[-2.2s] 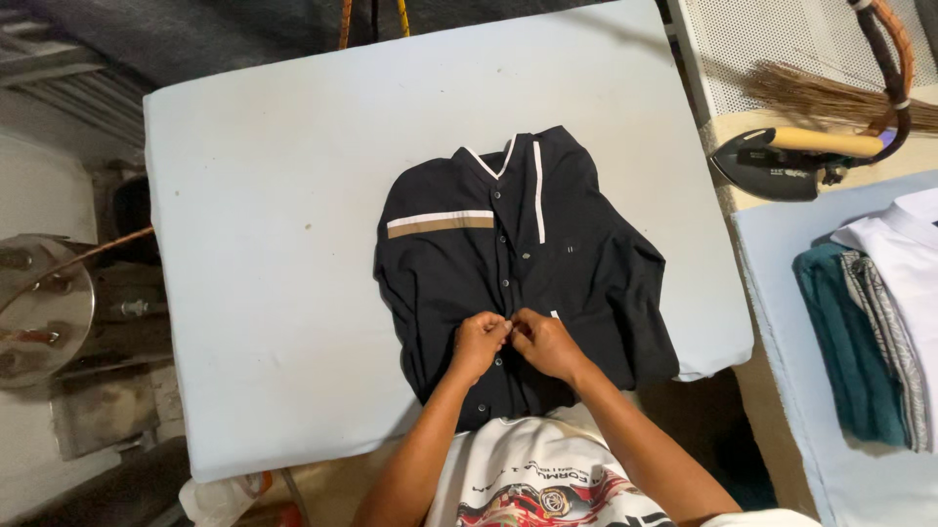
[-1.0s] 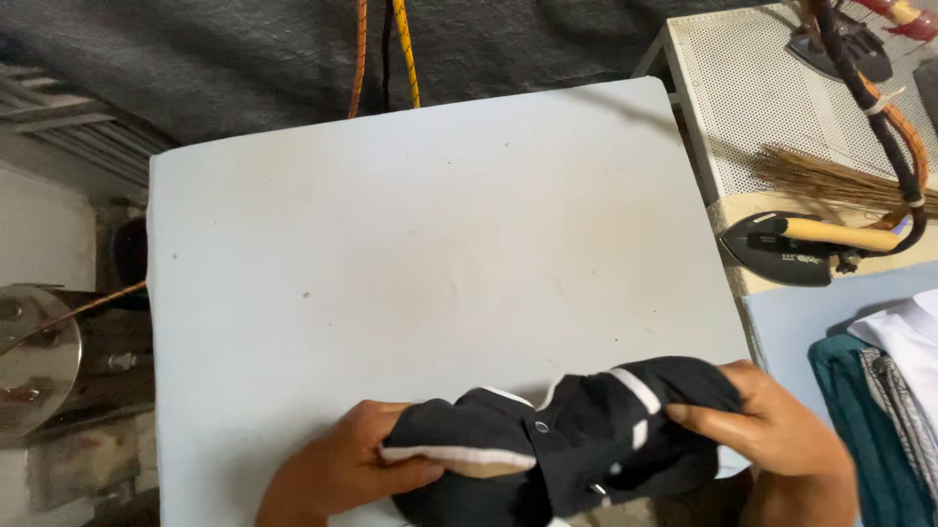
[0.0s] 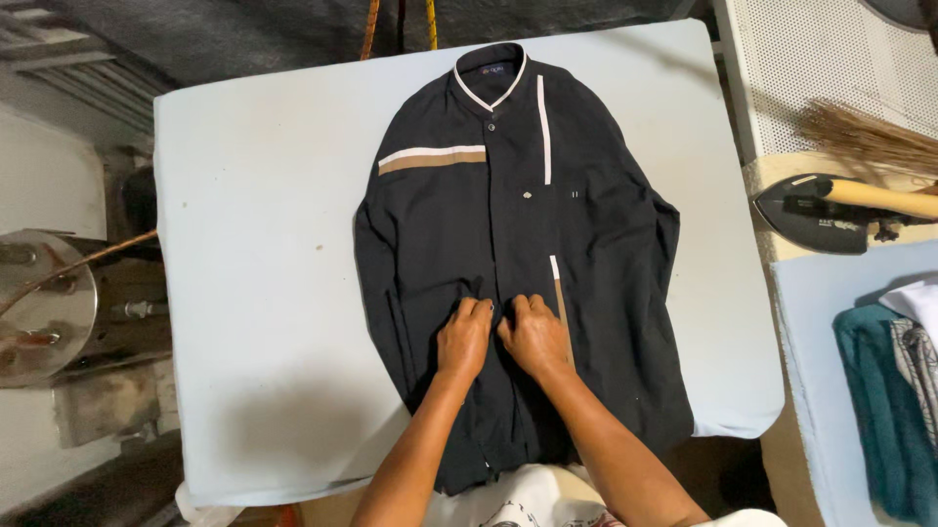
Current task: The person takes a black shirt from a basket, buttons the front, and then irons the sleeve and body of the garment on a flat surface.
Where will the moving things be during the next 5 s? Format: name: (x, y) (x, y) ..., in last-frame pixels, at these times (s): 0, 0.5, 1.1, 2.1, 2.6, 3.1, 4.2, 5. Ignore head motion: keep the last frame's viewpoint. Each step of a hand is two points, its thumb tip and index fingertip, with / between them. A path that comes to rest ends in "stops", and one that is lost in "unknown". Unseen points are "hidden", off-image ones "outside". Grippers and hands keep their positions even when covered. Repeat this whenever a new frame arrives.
left hand: (489, 312)/(487, 305) (495, 310)/(485, 308) (493, 312)/(485, 314) (510, 313)/(507, 315) (504, 315)/(505, 317) (504, 310)/(505, 312) (494, 350)/(489, 342) (504, 354)/(496, 354)
right hand: (506, 316)/(517, 309) (522, 310)/(521, 307) (522, 315)/(519, 305) (520, 316)/(526, 310) (518, 322)/(515, 312) (512, 316)/(515, 314) (529, 360)/(531, 350) (526, 360)/(532, 359)

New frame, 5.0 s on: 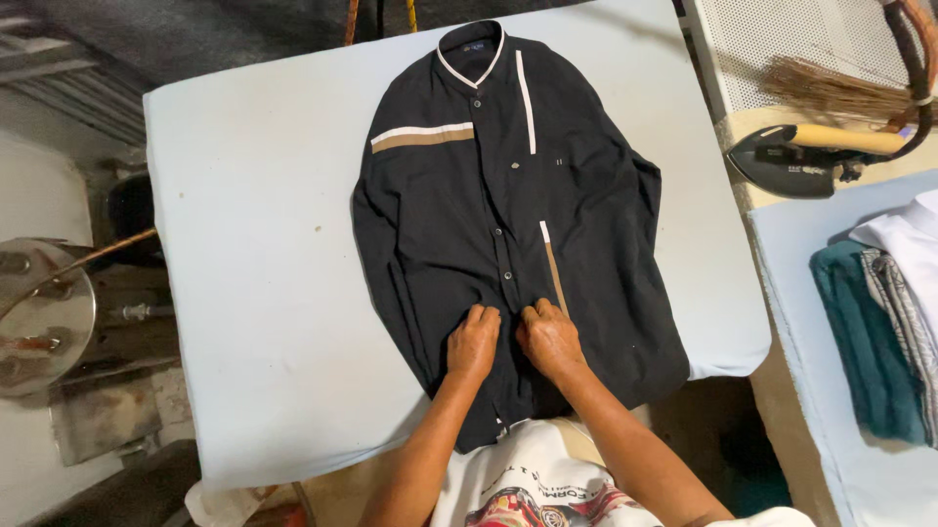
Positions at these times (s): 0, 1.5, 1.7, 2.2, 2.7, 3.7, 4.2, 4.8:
left hand: (500, 319)/(493, 320) (508, 322)/(509, 324) (508, 322)/(510, 325) (508, 321)/(508, 324) (504, 317)/(505, 322) (489, 348)/(484, 347) (518, 370)/(508, 371) (519, 370)/(511, 369)
right hand: (523, 323)/(528, 321) (519, 328)/(519, 317) (516, 329)/(517, 320) (513, 321)/(518, 318) (512, 319)/(517, 318) (516, 364)/(530, 348) (536, 368)/(538, 362) (540, 369)/(541, 358)

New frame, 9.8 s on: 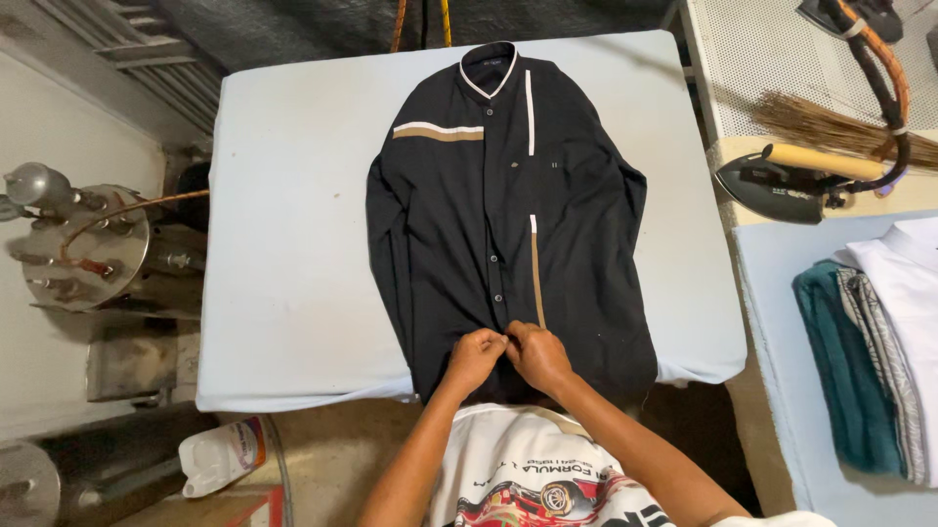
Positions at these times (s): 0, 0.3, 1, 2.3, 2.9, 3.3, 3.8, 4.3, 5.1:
black long-sleeved shirt with white and tan stripes: (507, 227) (509, 227) (501, 226) (405, 221) (411, 200) (415, 187) (401, 217) (409, 208) (402, 224)
left hand: (503, 340)/(502, 343) (501, 342)/(497, 344) (520, 392)/(506, 379) (297, 247)/(283, 221) (454, 173)/(448, 156) (478, 107)/(462, 88) (339, 166)/(326, 158) (377, 132)/(360, 137) (392, 137)/(366, 110)
right hand: (507, 343)/(510, 335) (510, 341)/(506, 340) (494, 342)/(504, 335) (494, 248)/(507, 244) (637, 268)/(646, 257) (632, 268)/(669, 258) (637, 245)/(638, 210) (624, 241)/(633, 231) (513, 305)/(513, 291)

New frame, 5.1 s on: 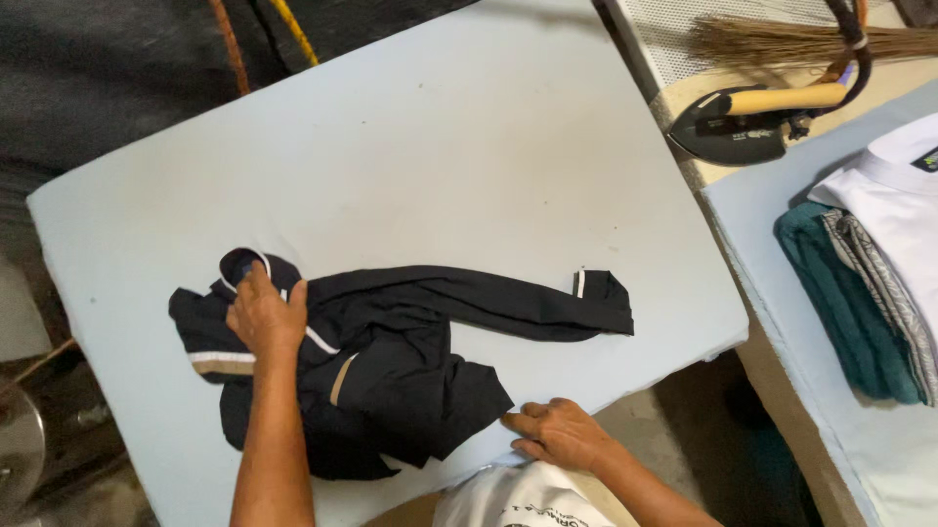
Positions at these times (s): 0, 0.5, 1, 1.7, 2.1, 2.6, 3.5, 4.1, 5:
black long-sleeved shirt with white and tan stripes: (359, 363) (358, 376) (358, 376) (381, 368) (361, 363) (358, 345) (369, 335) (361, 335) (386, 321)
left hand: (302, 287)/(257, 270) (503, 475)/(492, 452) (504, 498)/(509, 493) (348, 310)/(340, 297) (343, 288)/(334, 288) (391, 243)/(376, 219) (422, 334)/(407, 319) (342, 220)/(332, 223) (431, 236)/(421, 212)
right hand: (515, 449)/(509, 423) (530, 466)/(516, 434) (558, 426)/(552, 416) (700, 275)/(722, 265) (677, 309)/(697, 272) (715, 277)/(743, 261) (720, 283)/(742, 270) (710, 294)/(719, 301) (679, 286)/(702, 254)

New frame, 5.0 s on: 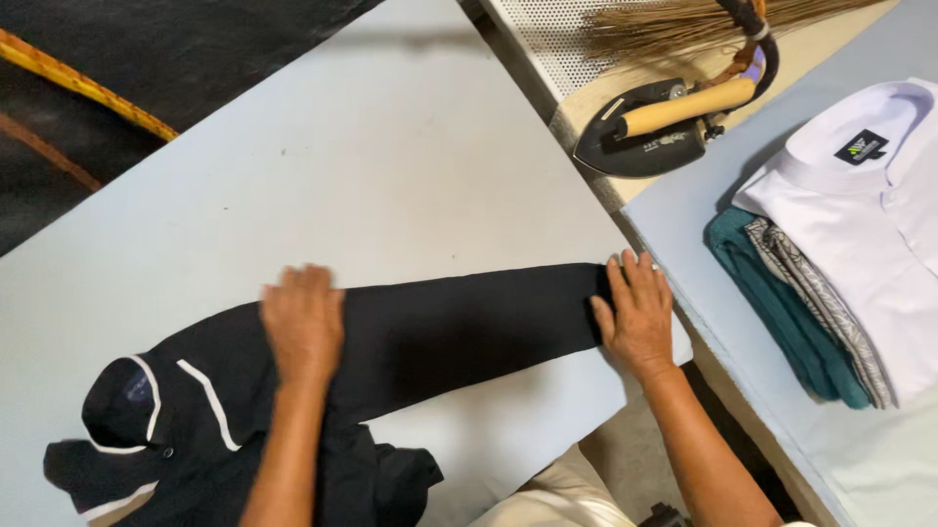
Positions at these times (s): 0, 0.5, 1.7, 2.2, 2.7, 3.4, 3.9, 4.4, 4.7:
black long-sleeved shirt with white and tan stripes: (293, 410) (291, 397) (290, 431) stops
black steam iron with wooden handle: (651, 127) (651, 127) (526, 310) (369, 326) (456, 307) (556, 316) (346, 321) (460, 344) (589, 314)
left hand: (340, 294)/(324, 272) (506, 336)/(488, 283) (397, 361)/(374, 315) (209, 358)/(196, 340) (331, 334)/(303, 303) (412, 384)/(376, 351) (358, 409)/(316, 391) (389, 398)/(356, 377) (501, 361)/(482, 326)
right hand: (599, 296)/(613, 262) (627, 246)/(655, 199) (494, 335)/(500, 312) (317, 342)/(326, 321) (421, 302)/(430, 290) (532, 319)/(549, 303) (299, 326)/(309, 312) (429, 347)/(437, 332) (556, 307)/(573, 292)

